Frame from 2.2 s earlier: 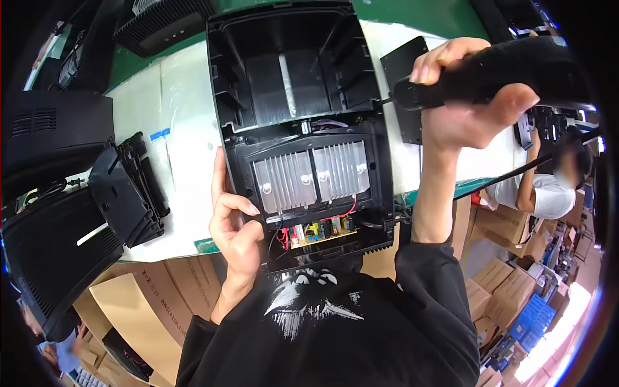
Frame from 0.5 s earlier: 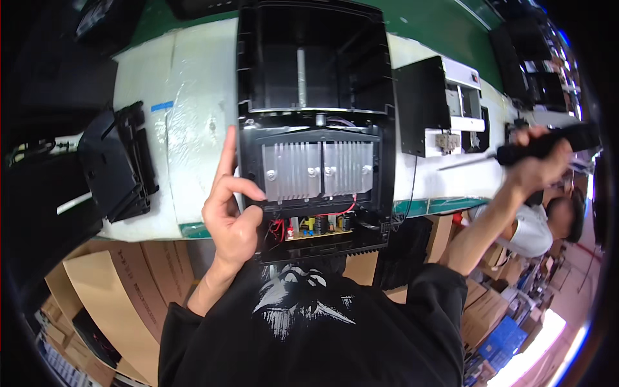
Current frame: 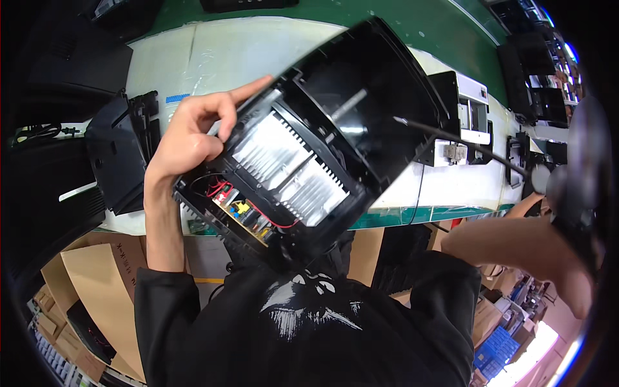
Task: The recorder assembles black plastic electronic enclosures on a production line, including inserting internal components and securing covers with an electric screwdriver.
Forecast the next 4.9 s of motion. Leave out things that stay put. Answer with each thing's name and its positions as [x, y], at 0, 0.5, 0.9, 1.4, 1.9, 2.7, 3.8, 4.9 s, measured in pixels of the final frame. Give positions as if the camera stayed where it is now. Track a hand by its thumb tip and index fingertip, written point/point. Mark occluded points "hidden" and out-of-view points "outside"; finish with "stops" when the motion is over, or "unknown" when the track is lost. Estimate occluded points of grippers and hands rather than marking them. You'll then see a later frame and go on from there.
black plastic enclosure with heat sinks: [317, 143] [326, 164] [328, 165] [325, 165] [326, 167] [329, 167] [326, 171] [331, 143]
black electric screwdriver: [548, 147] [551, 92] [478, 73] [451, 62] [453, 65] [450, 55] [450, 49] [524, 277]
left hand: [219, 149]/[217, 138] [233, 151]/[247, 147] [237, 150]/[253, 145] [238, 151]/[254, 146] [239, 152]/[249, 146] [238, 151]/[246, 145] [242, 150]/[250, 143] [319, 48]/[361, 71]

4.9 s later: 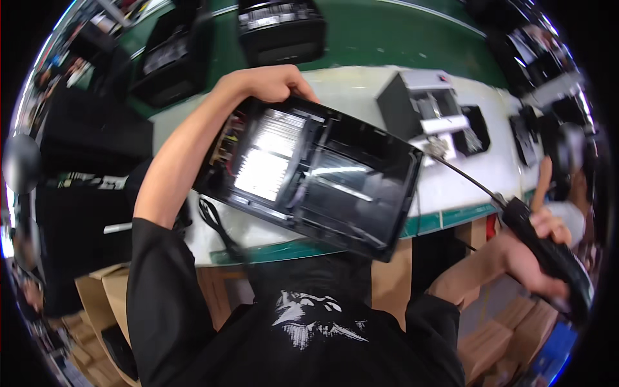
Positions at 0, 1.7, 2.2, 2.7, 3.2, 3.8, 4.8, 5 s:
black plastic enclosure with heat sinks: [309, 174] [318, 151] [314, 150] [311, 152] [306, 145] [319, 149] [322, 145] [326, 143]
black electric screwdriver: [544, 247] [536, 262] [477, 236] [480, 235] [488, 228] [541, 223] [571, 268] [561, 313]
left hand: [276, 100]/[318, 107] [317, 255]/[338, 230] [317, 255]/[339, 232] [326, 254]/[345, 235] [319, 252]/[336, 233] [319, 260]/[315, 244] [335, 252]/[327, 239] [345, 248]/[338, 234]

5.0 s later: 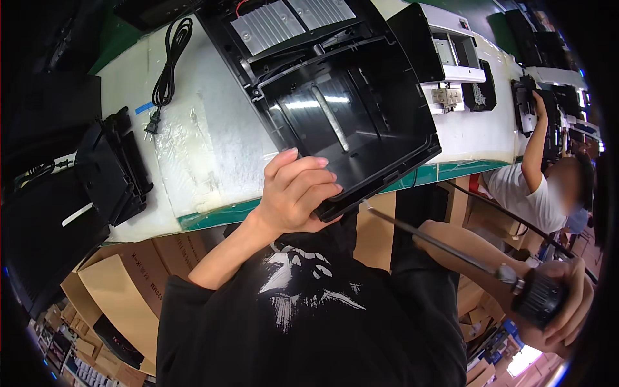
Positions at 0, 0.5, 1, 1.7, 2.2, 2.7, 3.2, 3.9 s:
black electric screwdriver: [551, 305] [483, 283] [454, 267] [450, 279] [452, 286] [436, 283] [396, 292] [542, 186]
left hand: [339, 203]/[334, 189] [343, 204]/[334, 187] [345, 207]/[338, 189] [347, 209]/[338, 190] [346, 211]/[337, 190] [344, 212]/[337, 189] [346, 202]/[342, 194] [243, 139]/[218, 108]
right hand: [561, 337]/[565, 318] [488, 337]/[504, 294] [460, 353]/[430, 249] [427, 318]/[434, 273] [406, 304]/[434, 292] [384, 296]/[409, 289] [345, 295]/[367, 290] [557, 181]/[553, 166]

